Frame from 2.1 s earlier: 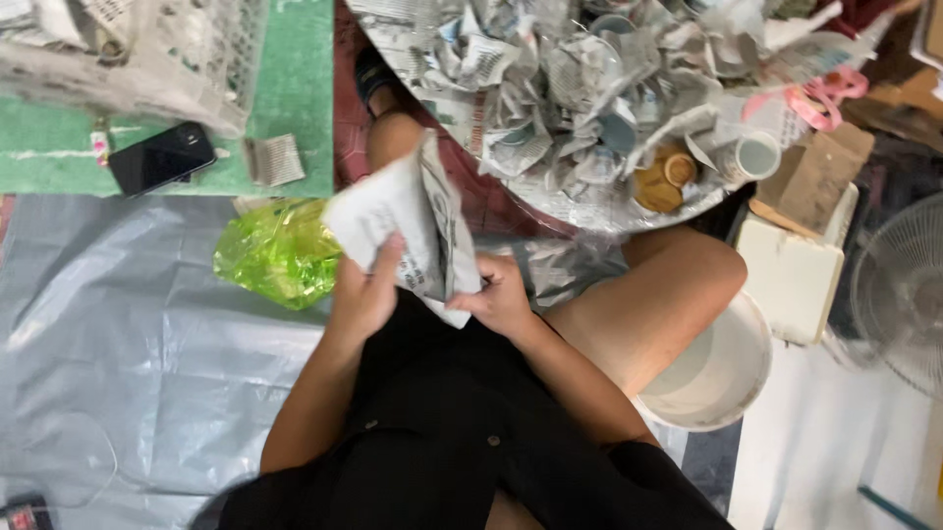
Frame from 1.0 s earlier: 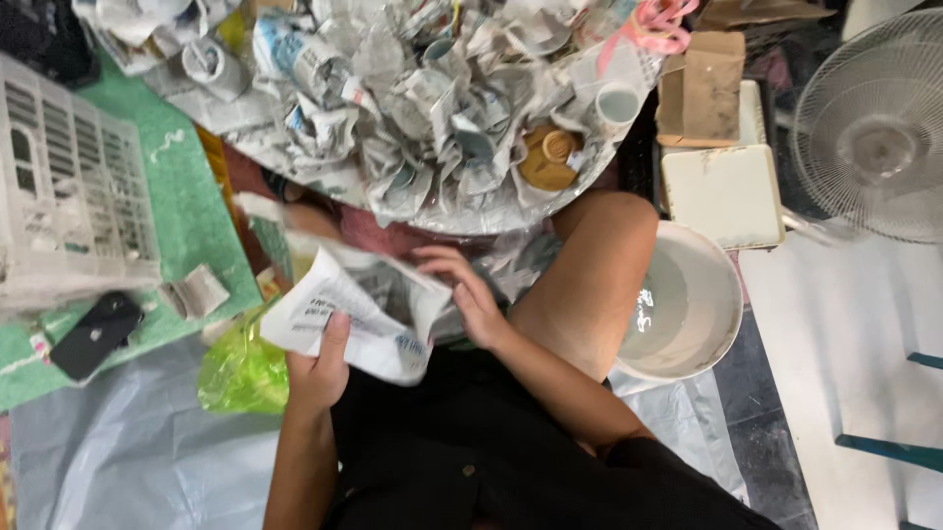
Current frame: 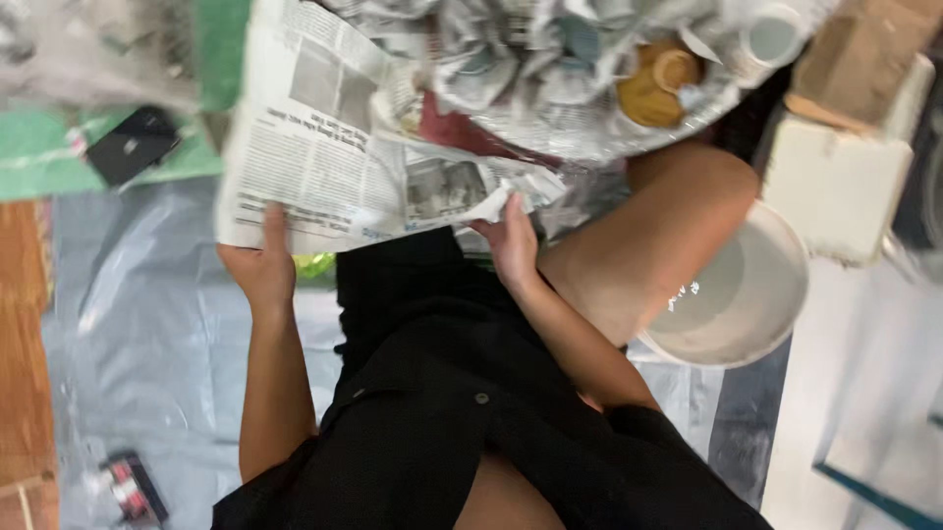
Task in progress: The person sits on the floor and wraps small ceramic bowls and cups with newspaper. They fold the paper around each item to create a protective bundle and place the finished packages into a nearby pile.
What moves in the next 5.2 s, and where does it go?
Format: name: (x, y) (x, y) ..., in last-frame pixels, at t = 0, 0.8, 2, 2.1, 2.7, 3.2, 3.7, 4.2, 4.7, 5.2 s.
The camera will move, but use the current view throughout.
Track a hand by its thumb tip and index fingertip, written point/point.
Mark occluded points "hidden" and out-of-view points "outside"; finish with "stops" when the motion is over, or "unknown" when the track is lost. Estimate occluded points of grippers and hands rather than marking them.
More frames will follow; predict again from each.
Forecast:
large newspaper sheet: (346, 147) (342, 154) (348, 164) (346, 168) (327, 157) (298, 160) (330, 181) (352, 191) (353, 206) (359, 224)
tall white cup with calligraphy: (768, 40) (768, 40) (814, 40) (819, 40) (606, 118) (479, 174) (429, 126) (333, 107) (338, 121) (342, 155)
left hand: (274, 208)/(260, 195) (454, 200)/(459, 145) (470, 220)/(470, 180) (468, 220)/(467, 179) (428, 214)/(424, 169) (419, 199)/(396, 162) (388, 280)/(394, 250) (393, 260)/(405, 244) (325, 131)/(307, 77) (344, 190)/(314, 134)
right hand: (519, 195)/(488, 185) (500, 197)/(502, 166) unknown

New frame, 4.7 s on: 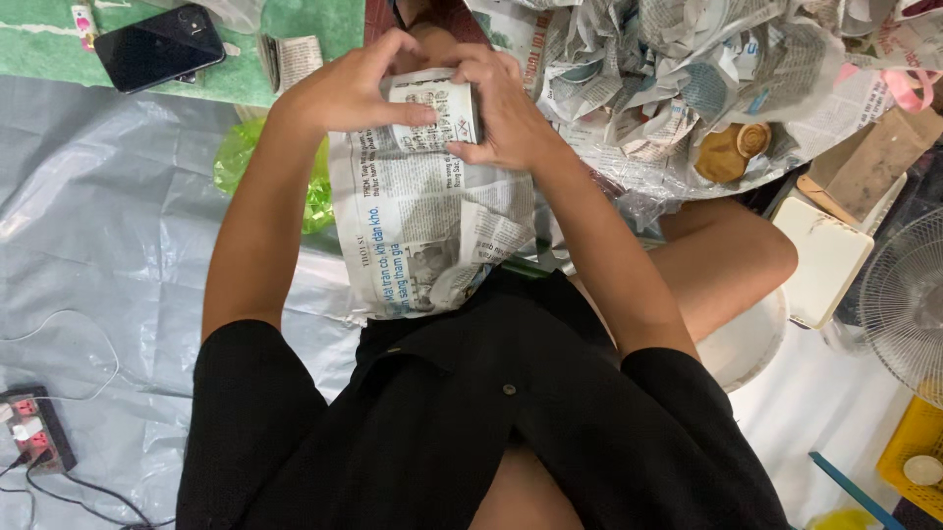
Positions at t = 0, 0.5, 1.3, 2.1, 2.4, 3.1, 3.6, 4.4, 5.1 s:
large newspaper sheet: (427, 206) (433, 228) (446, 208) (431, 216) (430, 224) (459, 239) (450, 218) (449, 199) (438, 194)
tall white cup with calligraphy: (435, 113) (433, 160) (448, 151) (443, 184) hidden hidden hidden hidden hidden
left hand: (429, 123)/(415, 56) (427, 189)/(411, 121) (445, 164)/(431, 111) (439, 184)/(432, 123) (446, 204)/(441, 135) (454, 216)/(460, 159) (451, 206)/(437, 150) (449, 207)/(436, 157) (435, 203)/(428, 142)
right hand: (445, 149)/(457, 77) (470, 190)/(459, 99) (480, 122)/(503, 94) (461, 187)/(448, 128) (473, 211)/(450, 157) (479, 209)/(468, 181) (461, 197)/(455, 152) (476, 197)/(452, 138) (469, 201)/(437, 145)

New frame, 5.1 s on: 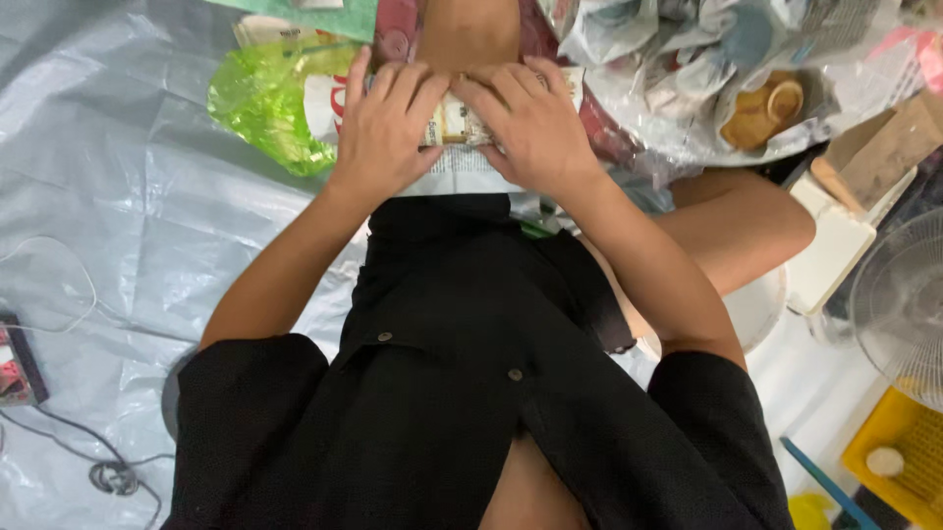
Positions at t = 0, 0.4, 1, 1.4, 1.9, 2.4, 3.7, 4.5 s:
large newspaper sheet: (452, 130) (462, 126) (466, 178) (491, 176) (460, 190) (463, 203) (564, 178) (590, 60)
left hand: (446, 142)/(447, 67) (454, 156)/(457, 100) (468, 225)/(463, 187) (464, 226)/(458, 153) (469, 221)/(448, 159) (467, 225)/(459, 167) (568, 205)/(584, 149) (574, 109)/(619, 5)
right hand: (484, 142)/(459, 68) (489, 157)/(468, 82) (505, 185)/(474, 151) (532, 192)/(535, 144) (498, 209)/(478, 180) (495, 211)/(488, 200) (601, 184)/(564, 157) (563, 94)/(608, 27)

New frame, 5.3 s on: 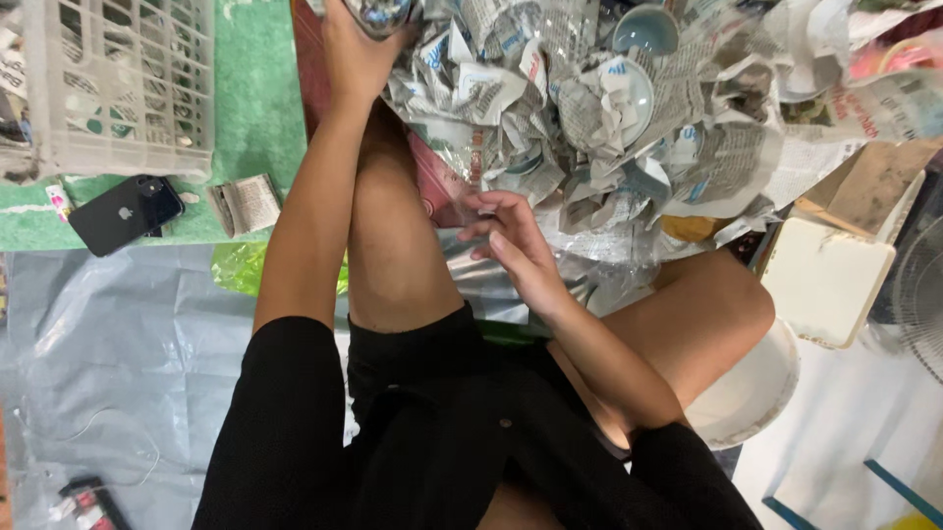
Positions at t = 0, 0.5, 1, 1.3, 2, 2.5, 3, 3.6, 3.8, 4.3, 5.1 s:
large newspaper sheet: (379, 15) (387, 25) (347, 26) stops
small Saigon newspaper piece: (245, 205) (245, 205) (245, 205) (245, 205) (228, 224) (308, 275) (496, 286) (496, 295) (448, 274) (479, 318) (513, 326)
left hand: (411, 21)/outside (410, 28)/outside (382, 107)/(333, 45) (75, 171)/(60, 148) unknown
right hand: (494, 236)/(483, 198) (477, 247)/(468, 218) (402, 295)/(389, 267) (310, 352)/(289, 315) (244, 269)/(210, 242) (354, 313)/(337, 309) (548, 307)/(557, 292) (553, 291)/(557, 279) (542, 304)/(539, 290) (505, 374)/(536, 370) (573, 344)/(571, 343)

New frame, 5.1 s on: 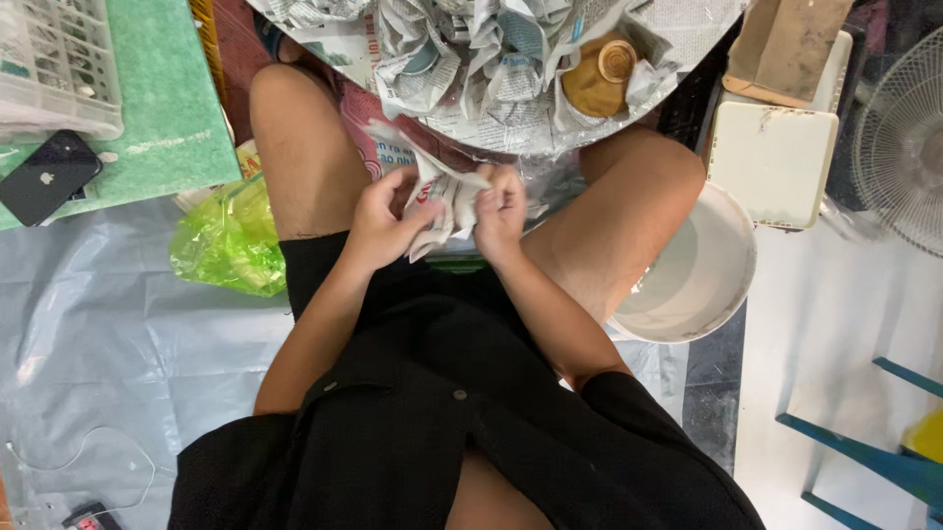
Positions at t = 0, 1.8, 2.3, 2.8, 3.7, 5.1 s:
small Saigon newspaper piece: (435, 191) (296, 156) (278, 132) (300, 165) (296, 192) (356, 201)
small pale ceramic dish: hidden hidden hidden hidden (240, 186) (266, 207)
left hand: (433, 204)/(428, 177) (375, 164)/(358, 126) (369, 158)/(362, 127) (381, 170)/(365, 137) (404, 254)/(394, 217) (318, 228)/(314, 200)

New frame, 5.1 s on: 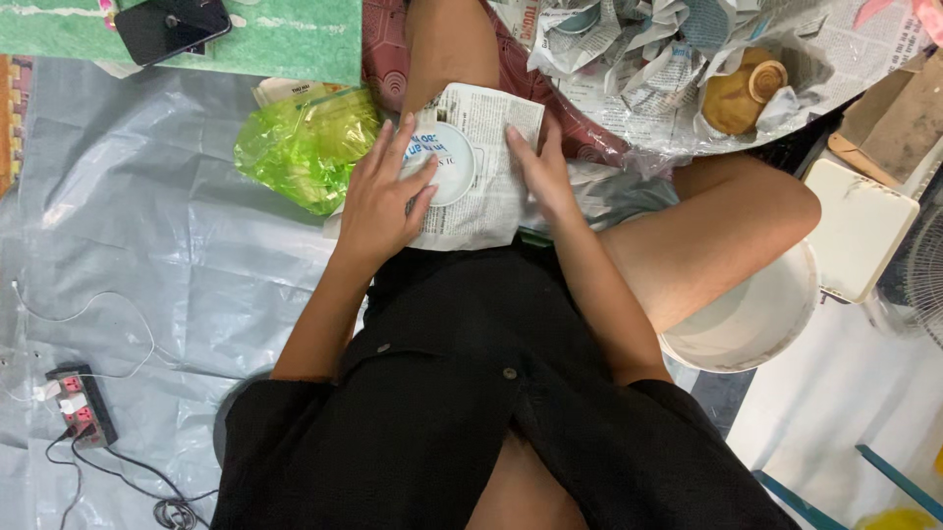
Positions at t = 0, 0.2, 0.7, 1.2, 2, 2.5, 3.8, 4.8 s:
small Saigon newspaper piece: (464, 174) (472, 175) (426, 180) (433, 184) (450, 185) (447, 187) (428, 175) (477, 62)
left hand: (432, 191)/(437, 163) (434, 193)/(437, 165) (410, 168)/(410, 150) (436, 146)/(449, 123) (454, 166)/(456, 140) (441, 167)/(452, 141) (412, 179)/(403, 140) (439, 44)/(450, 5)
right hand: (511, 127)/(534, 106) (521, 130)/(515, 129) (424, 235)/(435, 161) (420, 259)/(436, 167) (479, 229)/(488, 213) (464, 192)/(463, 170) (430, 177)/(444, 155) (495, 98)/(471, 86)

